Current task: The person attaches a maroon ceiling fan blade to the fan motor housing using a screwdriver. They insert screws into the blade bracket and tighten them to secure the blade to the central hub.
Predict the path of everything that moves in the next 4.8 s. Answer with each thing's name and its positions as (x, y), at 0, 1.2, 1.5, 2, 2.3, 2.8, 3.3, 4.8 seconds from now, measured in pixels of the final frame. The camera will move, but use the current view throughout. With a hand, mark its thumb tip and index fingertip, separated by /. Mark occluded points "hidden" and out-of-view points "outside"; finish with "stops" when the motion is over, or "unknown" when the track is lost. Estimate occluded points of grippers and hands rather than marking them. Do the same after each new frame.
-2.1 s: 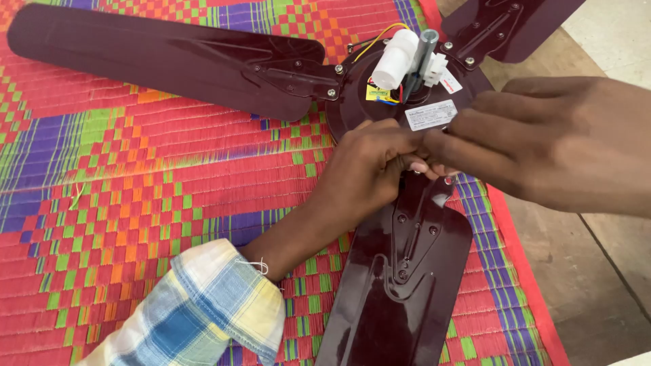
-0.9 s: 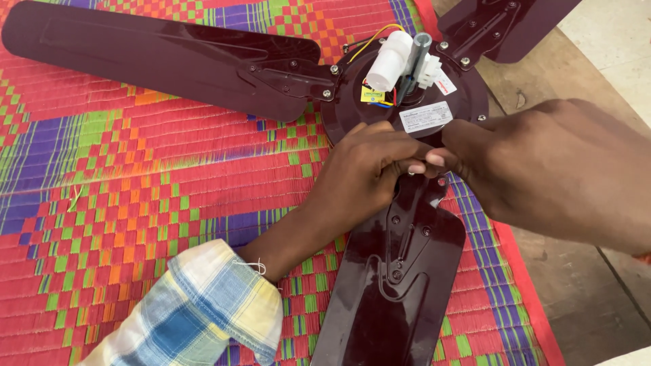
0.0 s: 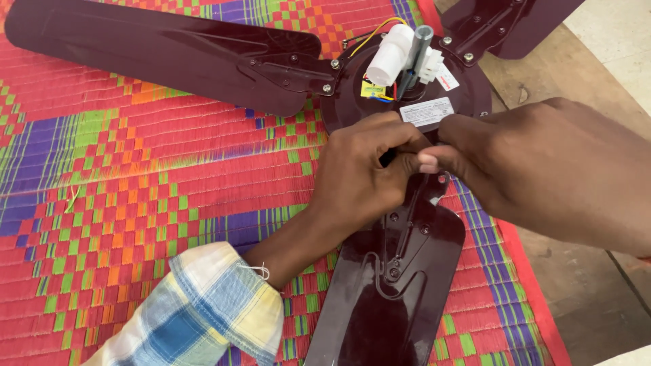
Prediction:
left hand: (420, 157)/(420, 149) (435, 160)/(426, 144) (420, 161)/(425, 155) (423, 160)/(424, 151) (410, 163)/(421, 156) (416, 162)/(423, 155) (404, 164)/(428, 157) (425, 163)/(423, 160)
right hand: (439, 169)/(466, 155) (441, 159)/(468, 158) (435, 169)/(459, 169) (467, 156)/(440, 138) (466, 165)/(437, 146) (455, 167)/(457, 138) (467, 179)/(466, 141) (441, 162)/(482, 179)

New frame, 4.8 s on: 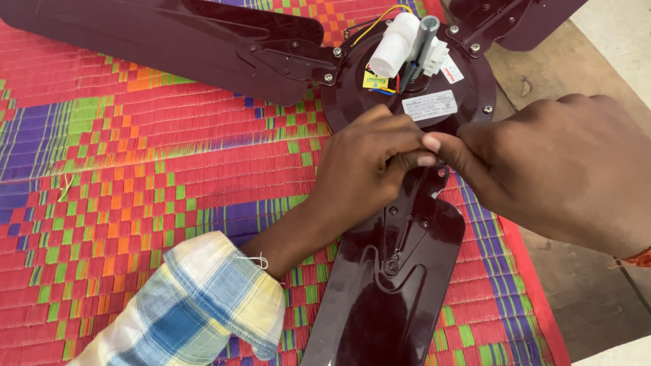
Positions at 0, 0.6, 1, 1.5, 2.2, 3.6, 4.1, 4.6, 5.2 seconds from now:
small blue screwdriver: hidden (450, 146) hidden hidden (454, 149) (416, 143) (413, 145) (436, 136) (432, 132)
left hand: (428, 155)/(427, 152) (421, 154)/(429, 152) (413, 155)/(430, 148) (412, 160)/(428, 152) (408, 158)/(424, 154) (412, 122)/(427, 112) (403, 117)/(422, 109) (432, 146)/(435, 103) (422, 136)/(431, 109)
right hand: (445, 153)/(486, 172) (461, 151)/(439, 142) (458, 152)/(438, 163) (459, 156)/(452, 163) (429, 160)/(443, 150) (454, 129)/(446, 119) (450, 136)/(442, 132) (453, 128)/(439, 126) (431, 130)/(442, 129)

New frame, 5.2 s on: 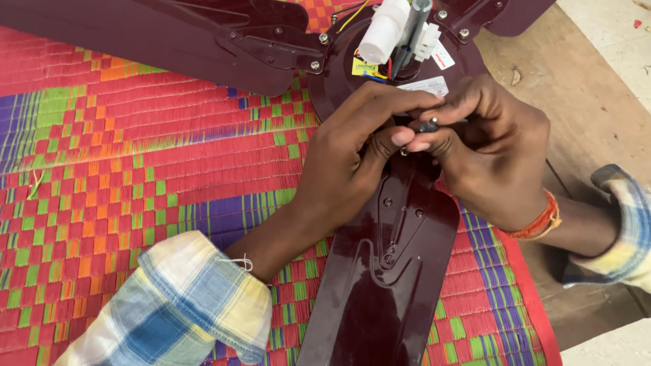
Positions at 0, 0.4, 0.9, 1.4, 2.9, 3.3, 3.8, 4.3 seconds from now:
left hand: (415, 130)/(425, 103) (402, 121)/(424, 104) (416, 140)/(433, 98) (428, 143)/(421, 96) (418, 142)/(413, 115) (400, 139)/(412, 121) (411, 140)/(409, 122) (420, 146)/(415, 117)
right hand: (424, 125)/(435, 124) (418, 136)/(443, 128) (414, 145)/(449, 132) (439, 128)/(421, 114) (436, 119)/(432, 112) (444, 117)/(441, 116) (431, 119)/(435, 112) (447, 96)/(460, 82)

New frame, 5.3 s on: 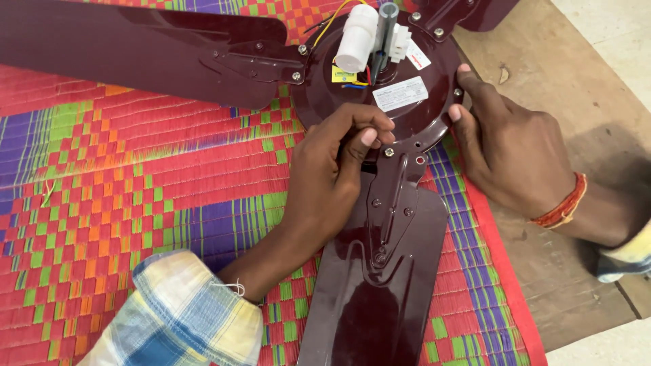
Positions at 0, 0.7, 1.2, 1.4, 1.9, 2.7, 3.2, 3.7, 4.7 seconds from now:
maroon ceiling fan motor with attached blades: (378, 78) (399, 83) (405, 85) (406, 87) (399, 88) (398, 89) (402, 83) stops
small blue screwdriver: hidden (475, 167) (478, 168) (483, 159) (496, 137) (491, 152) (490, 154) (506, 108) (392, 114)
left hand: (374, 125)/(385, 124) (361, 129)/(372, 124) (374, 136)/(383, 130) (376, 143)/(385, 137) (380, 144)/(389, 140) (376, 139)/(385, 138) (365, 136)/(376, 133) (373, 136)/(381, 132) (374, 131)/(375, 101)
right hand: (458, 115)/(467, 75) (444, 166)/(471, 108) (449, 176)/(472, 113) (452, 152)/(478, 127) (459, 140)/(477, 115) (461, 142)/(471, 112) (455, 150)/(476, 126) (471, 137)/(470, 108) (394, 127)/(389, 93)

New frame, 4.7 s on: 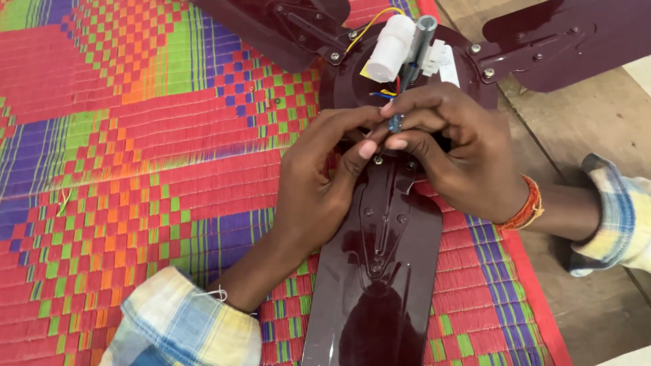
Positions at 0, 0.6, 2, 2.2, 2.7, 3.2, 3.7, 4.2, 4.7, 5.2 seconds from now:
small blue screwdriver: (395, 124) (385, 132) hidden hidden hidden hidden (387, 132) (392, 125) (389, 126) (396, 139)
left hand: (376, 142)/(377, 111) (383, 137)/(384, 118) (390, 130)/(379, 130) (399, 129)/(381, 129) (407, 133)/(379, 138) (410, 135)/(383, 142) (410, 138)/(396, 124) (405, 132)/(394, 118) (400, 129)/(404, 118) (403, 138)/(405, 126)
right hand: (397, 137)/(392, 103) (397, 148)/(400, 113) (396, 144)/(385, 136) (395, 142)/(383, 139) (400, 133)/(382, 138) (402, 140)/(390, 135) (390, 142)/(394, 131) (395, 136)/(397, 137) (404, 136)/(393, 140) (386, 158)/(394, 140)

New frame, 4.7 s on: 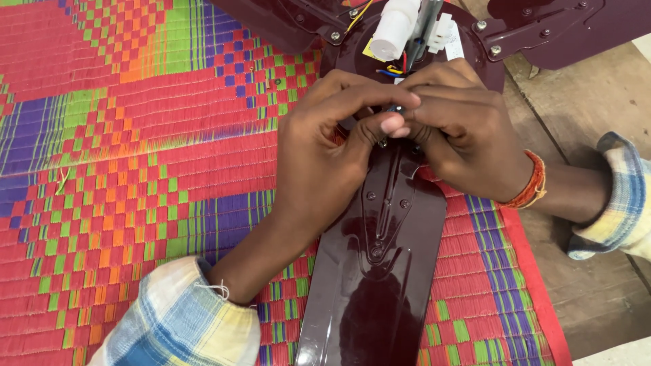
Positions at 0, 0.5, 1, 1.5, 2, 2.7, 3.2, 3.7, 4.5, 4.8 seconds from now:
maroon fan blade: (374, 268) (374, 268) (374, 268) (374, 268) (374, 268) (374, 268) (372, 248) (371, 252) (362, 250) (365, 254)
small blue screwdriver: (394, 110) (400, 124) (410, 119) (400, 105) (388, 109) (422, 94) (458, 46) (487, 6) (479, 27) outside
left hand: (405, 113)/(409, 100) (409, 123)/(410, 109) (427, 122)/(409, 113) (434, 107)/(388, 104) (424, 109)/(377, 117) (421, 126)/(392, 89) (396, 149)/(385, 126) (395, 153)/(379, 122) (384, 150)/(371, 125) (404, 175)/(386, 128)
right hand: (408, 121)/(398, 125) (390, 144)/(399, 125) (414, 127)/(400, 118) (418, 111)/(385, 107) (420, 115)/(383, 112) (419, 103)/(408, 108) (513, 10)/(524, 18) (501, 21)/(516, 16) (498, 41)/(515, 43) (507, 20)/(516, 22)

